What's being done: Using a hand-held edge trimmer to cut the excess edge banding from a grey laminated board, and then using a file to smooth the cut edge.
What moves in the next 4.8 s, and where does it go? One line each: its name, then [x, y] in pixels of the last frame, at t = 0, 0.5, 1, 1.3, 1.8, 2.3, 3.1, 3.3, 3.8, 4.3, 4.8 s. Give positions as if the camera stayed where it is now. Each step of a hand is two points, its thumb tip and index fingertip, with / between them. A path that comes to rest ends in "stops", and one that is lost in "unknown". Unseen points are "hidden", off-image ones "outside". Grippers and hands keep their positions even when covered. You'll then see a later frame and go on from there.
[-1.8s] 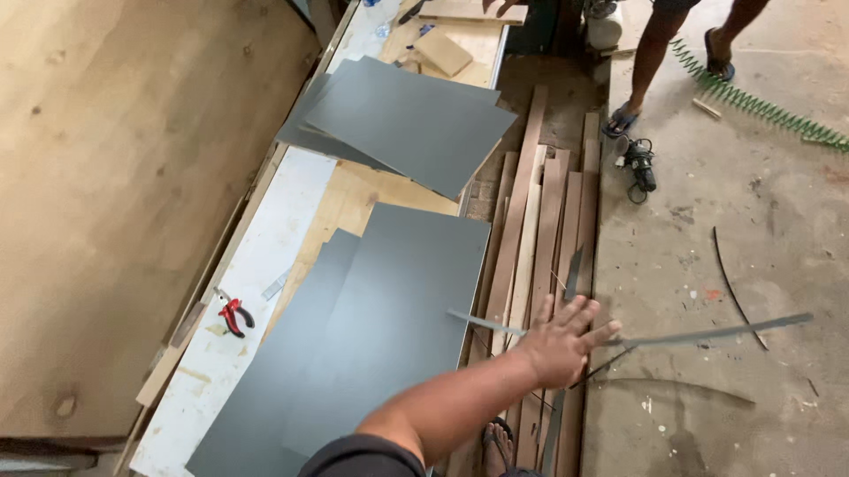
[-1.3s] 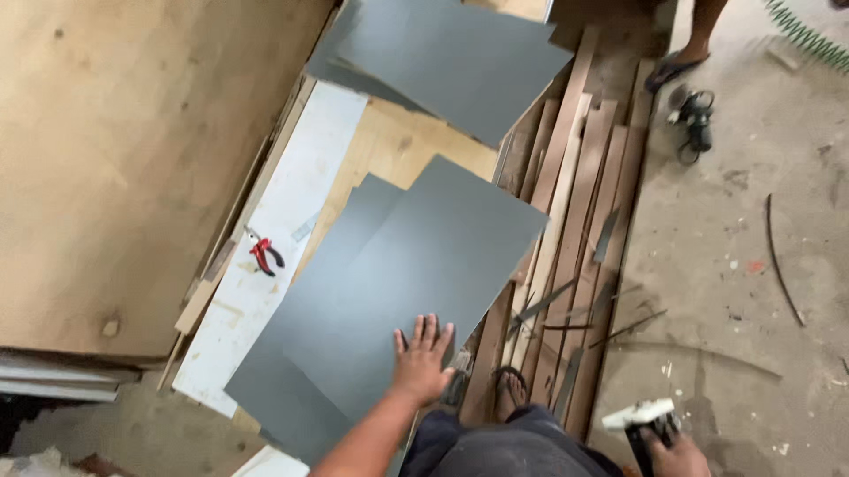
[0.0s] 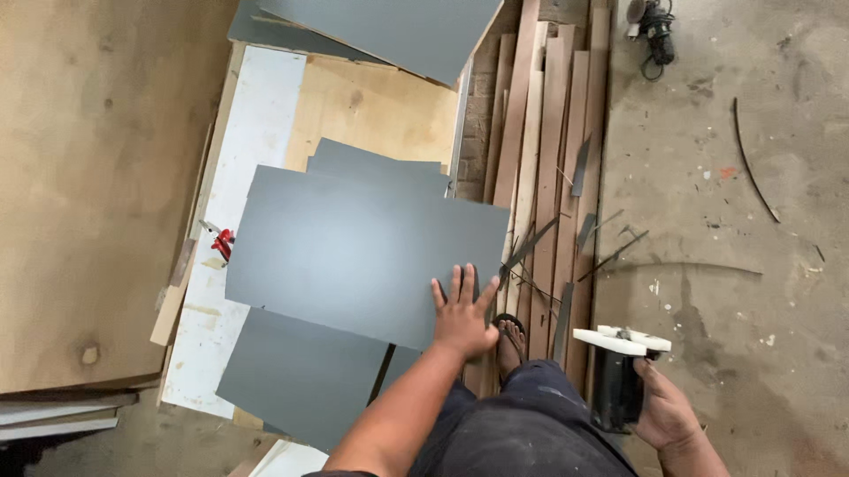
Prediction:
hand-held edge trimmer with white base: [620, 364] [506, 392] [496, 357] [493, 339] [511, 246] [521, 165] [614, 417] [613, 432] [629, 438] [617, 425] [617, 449]
grey laminated board: [365, 258] [364, 242] [368, 238] [371, 236] [362, 232] [359, 231] [367, 251] [372, 250] [364, 249] [349, 269] [333, 270]
left hand: [494, 332]/[496, 279] [434, 215]/[413, 188] unknown
right hand: [638, 364]/[613, 354] [521, 416]/[519, 385] [517, 370]/[502, 345] [504, 350]/[500, 326] [522, 250]/[517, 234] [532, 181]/[533, 164] [613, 411]/[623, 401] [609, 451]/[617, 443] [631, 447]/[650, 439] [615, 443]/[628, 442] [612, 466]/[625, 456]

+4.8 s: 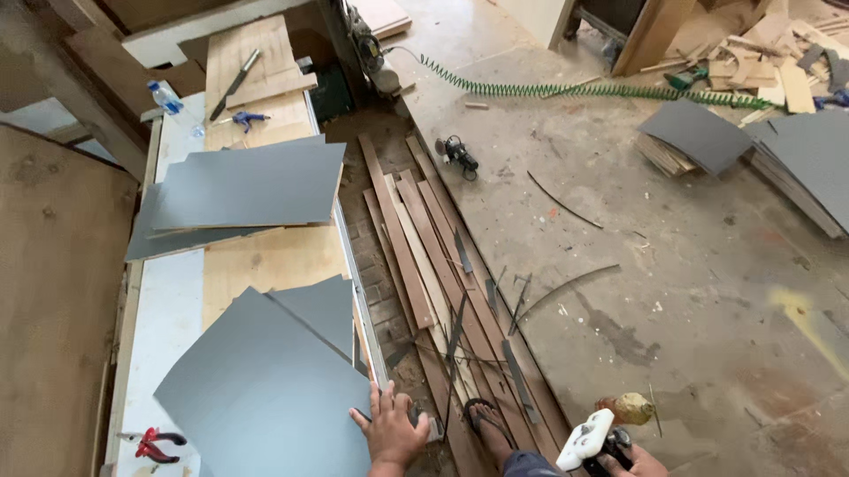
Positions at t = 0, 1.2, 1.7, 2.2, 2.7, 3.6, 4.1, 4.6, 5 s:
hand-held edge trimmer with white base: [594, 444] [551, 449] [519, 456] [536, 417] [553, 423] [534, 436] [472, 454] outside outside
grey laminated board: [272, 397] [337, 355] [347, 368] [341, 357] [334, 367] [346, 371] stops
left hand: [428, 422]/[416, 421] [330, 428]/[279, 432] [283, 430]/[239, 426] [410, 331]/[396, 304] [433, 372]/[419, 326] outside outside [324, 443]/[269, 450] [314, 394]/[280, 388]
right hand: [598, 461]/[605, 448] [559, 453]/[555, 449] [530, 475]/[527, 466] [544, 430]/[546, 421] [559, 432]/[565, 425] [540, 441]/[539, 433] [486, 475]/[494, 464] outside outside/[469, 473]

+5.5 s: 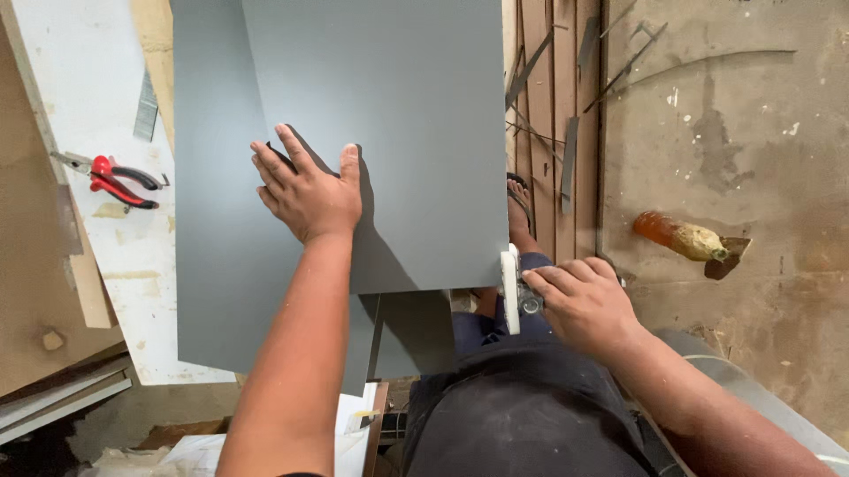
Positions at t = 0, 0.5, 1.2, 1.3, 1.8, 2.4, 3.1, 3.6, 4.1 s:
hand-held edge trimmer with white base: [519, 291] [521, 190] [503, 120] [502, 126] [526, 42] outside outside outside outside
grey laminated board: [385, 133] [323, 70] outside outside outside outside outside outside outside
left hand: [352, 158]/[281, 135] [360, 157]/[278, 131] [270, 17]/[215, 6] outside outside outside outside outside outside
right hand: [546, 312]/[529, 284] [537, 207]/[525, 172] [529, 146]/[511, 104] [535, 141]/[512, 107] [545, 46]/[534, 23] outside outside outside outside

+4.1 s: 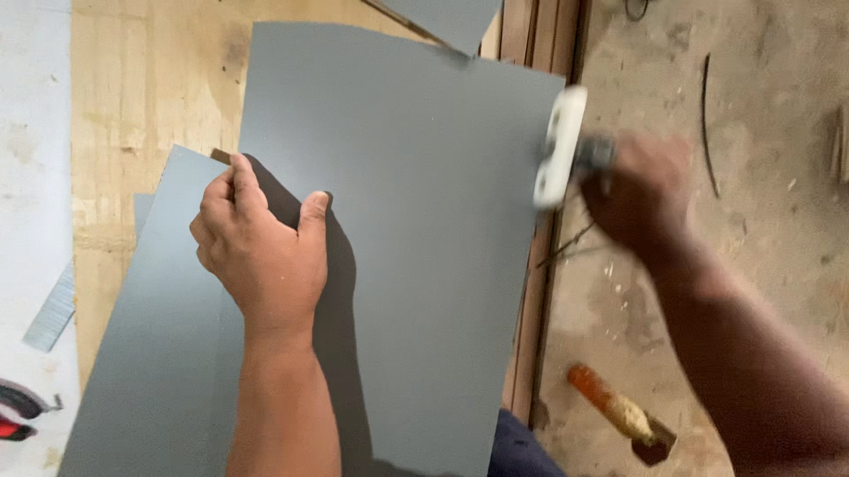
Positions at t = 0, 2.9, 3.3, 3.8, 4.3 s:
hand-held edge trimmer with white base: [570, 150] [745, 465] [612, 384] outside outside
grey laminated board: [166, 344] [166, 344] [245, 422] [305, 427] [316, 434]
left hand: [319, 205]/[237, 165] [341, 224]/[288, 207] outside outside outside
right hand: [588, 173]/[595, 175] [769, 475]/[708, 438] [637, 375]/[588, 371] outside outside

